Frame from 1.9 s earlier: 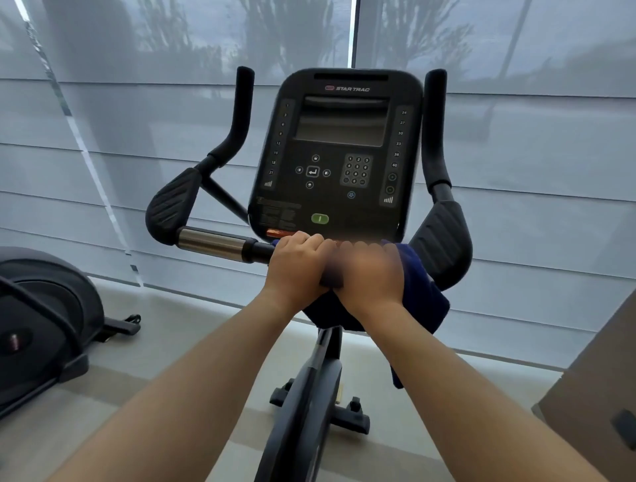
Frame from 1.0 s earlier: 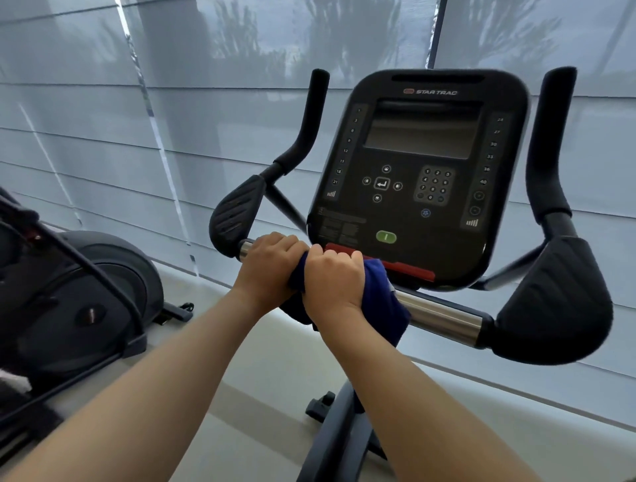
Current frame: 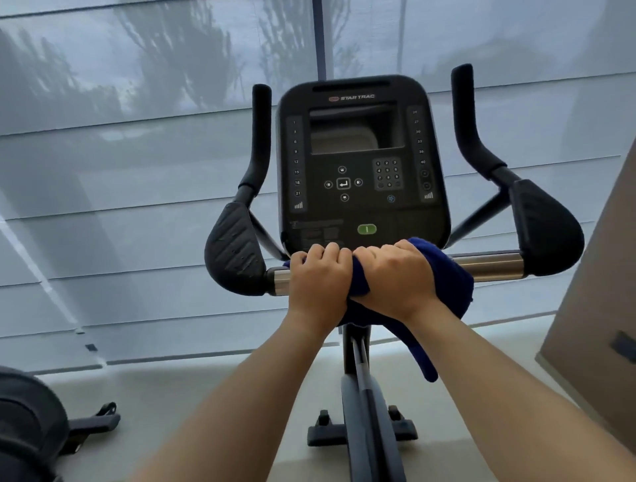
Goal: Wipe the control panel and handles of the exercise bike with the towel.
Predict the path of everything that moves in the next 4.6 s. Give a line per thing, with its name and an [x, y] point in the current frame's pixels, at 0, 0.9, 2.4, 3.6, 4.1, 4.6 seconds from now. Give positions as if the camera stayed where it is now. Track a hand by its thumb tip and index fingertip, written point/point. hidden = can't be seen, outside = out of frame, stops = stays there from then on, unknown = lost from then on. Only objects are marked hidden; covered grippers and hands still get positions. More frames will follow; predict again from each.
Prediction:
blue towel: [445, 283] [439, 287] [228, 270] [218, 271] [217, 274] [238, 283]
left hand: [333, 287]/[337, 273] [330, 299]/[339, 279] [232, 223]/[252, 193] [221, 248]/[247, 231] [216, 267]/[232, 229] [239, 227]/[247, 195]
right hand: [346, 272]/[366, 271] [344, 274]/[366, 270] [223, 222]/[239, 204] [223, 249]/[225, 231] [207, 272]/[228, 236] [239, 226]/[249, 196]

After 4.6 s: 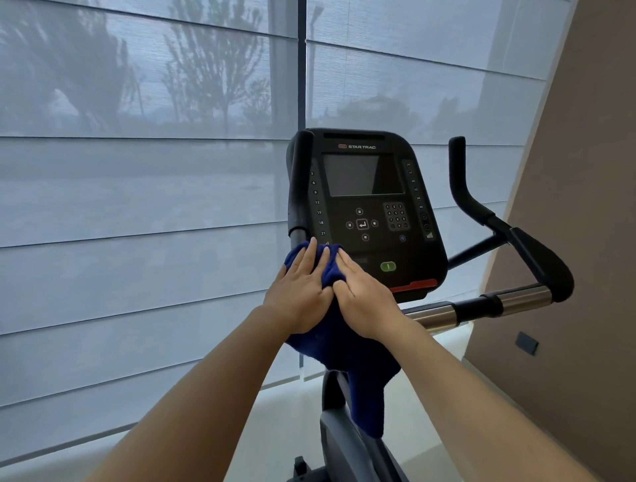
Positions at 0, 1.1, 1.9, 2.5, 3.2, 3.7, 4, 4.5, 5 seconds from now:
blue towel: [336, 336] [332, 337] [325, 335] [304, 289] [295, 231] [287, 232] [281, 256] [280, 241] [283, 247]
left hand: [332, 276]/[329, 242] [329, 311]/[339, 278] [315, 325]/[332, 283] [286, 235]/[303, 196] [288, 177]/[296, 134] [285, 207]/[302, 175] [288, 233]/[309, 219] [286, 229]/[297, 202] [291, 231]/[313, 218]
right hand: [336, 275]/[332, 244] [339, 315]/[329, 289] [338, 322]/[332, 292] [301, 233]/[306, 199] [288, 171]/[300, 136] [294, 202]/[294, 194] [293, 231]/[291, 230] [289, 215]/[291, 194] [299, 212]/[309, 229]

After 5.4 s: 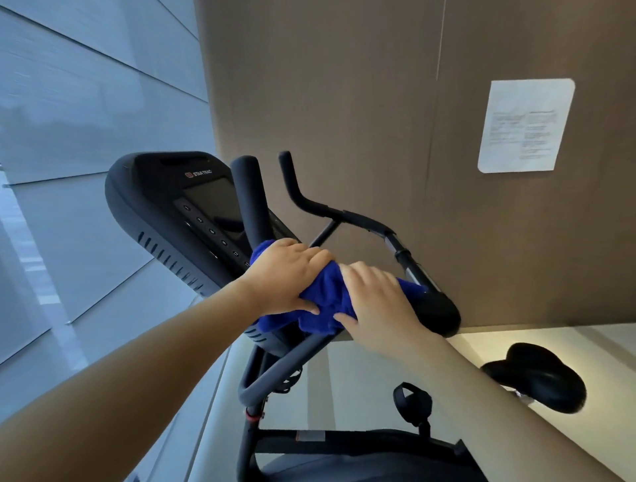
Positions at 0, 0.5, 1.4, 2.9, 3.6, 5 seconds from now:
blue towel: [326, 293] [327, 289] [327, 286] [350, 294] [341, 313] [442, 346]
left hand: [325, 311]/[331, 261] [311, 288]/[316, 272] [312, 303]/[322, 269] [338, 311]/[338, 251] [359, 276]/[331, 273] [462, 330]/[430, 271]
right hand: [330, 312]/[337, 270] [330, 300]/[342, 277] [318, 301]/[334, 269] [375, 308]/[357, 269] [364, 267]/[364, 277] [447, 302]/[429, 284]

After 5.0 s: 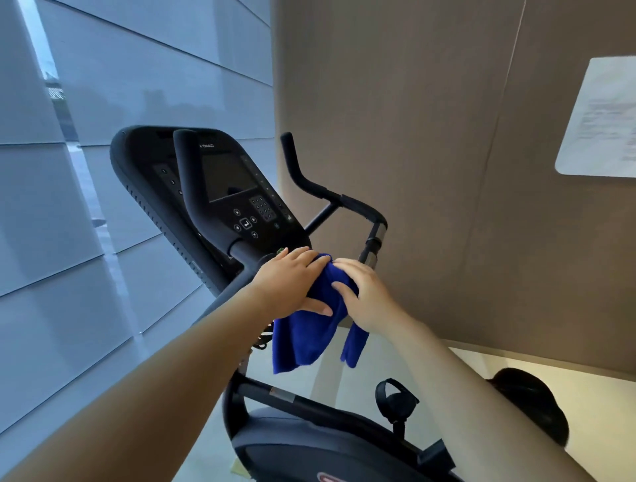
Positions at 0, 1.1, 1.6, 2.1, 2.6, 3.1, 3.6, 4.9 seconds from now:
blue towel: [318, 318] [251, 269] [160, 180] [196, 249] [273, 293] [293, 299] [359, 313] [532, 294]
left hand: [336, 306]/[333, 250] [262, 246]/[274, 226] [165, 159]/[180, 125] [199, 230]/[215, 193] [259, 284]/[275, 228] [306, 265]/[324, 233] [363, 299]/[384, 262] [524, 279]/[543, 262]
right hand: [335, 280]/[329, 262] [255, 247]/[265, 236] [155, 161]/[185, 124] [204, 229]/[209, 207] [291, 287]/[282, 233] [310, 279]/[313, 245] [379, 307]/[370, 269] [551, 303]/[559, 279]

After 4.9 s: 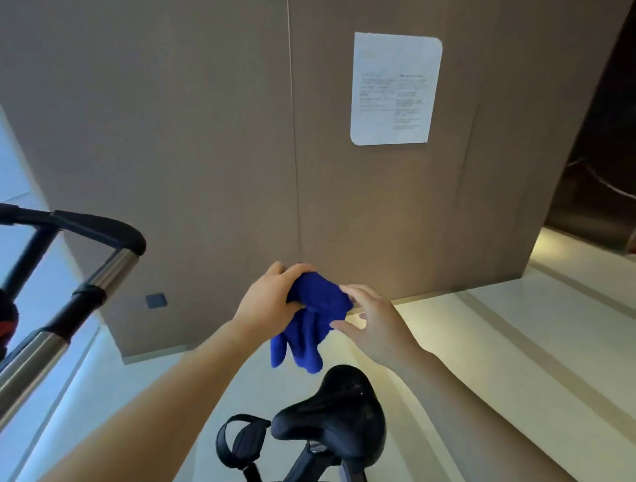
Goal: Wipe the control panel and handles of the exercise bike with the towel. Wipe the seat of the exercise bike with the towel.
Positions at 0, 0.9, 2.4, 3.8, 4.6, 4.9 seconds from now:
blue towel: [311, 313] [432, 334] [455, 361] [292, 353] [315, 412] [320, 412]
left hand: [300, 296]/[316, 267] [412, 311]/[412, 313] [424, 342]/[425, 333] [268, 320]/[281, 307] [289, 403]/[298, 389] [292, 429]/[286, 393]
right hand: [330, 320]/[335, 284] [440, 316]/[433, 307] [448, 328]/[445, 321] [312, 315]/[311, 311] [327, 393]/[316, 390] [294, 410]/[298, 402]

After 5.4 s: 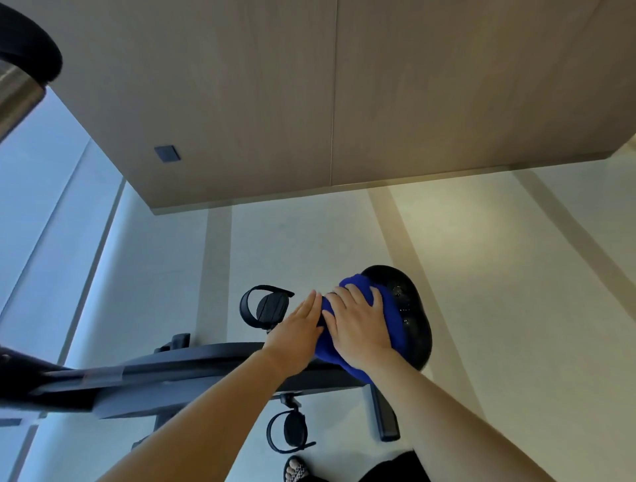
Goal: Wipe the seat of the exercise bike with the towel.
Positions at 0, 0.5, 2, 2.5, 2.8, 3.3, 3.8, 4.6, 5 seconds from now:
blue towel: [358, 326] [359, 327] [384, 305] [389, 307] [385, 304] [391, 316] [397, 302] [377, 326] [365, 330]
left hand: [318, 326]/[321, 295] [330, 325]/[333, 290] [345, 286]/[347, 283] [347, 289]/[348, 284] [353, 289]/[350, 284] [371, 298]/[371, 272] [372, 276]/[373, 263] [355, 316]/[352, 307] [343, 335]/[343, 305]
right hand: [328, 310]/[334, 304] [338, 322]/[345, 309] [372, 281]/[379, 261] [376, 297]/[377, 278] [376, 276]/[378, 260] [385, 311]/[390, 287] [389, 272]/[391, 259] [374, 329]/[369, 304] [358, 335]/[365, 315]

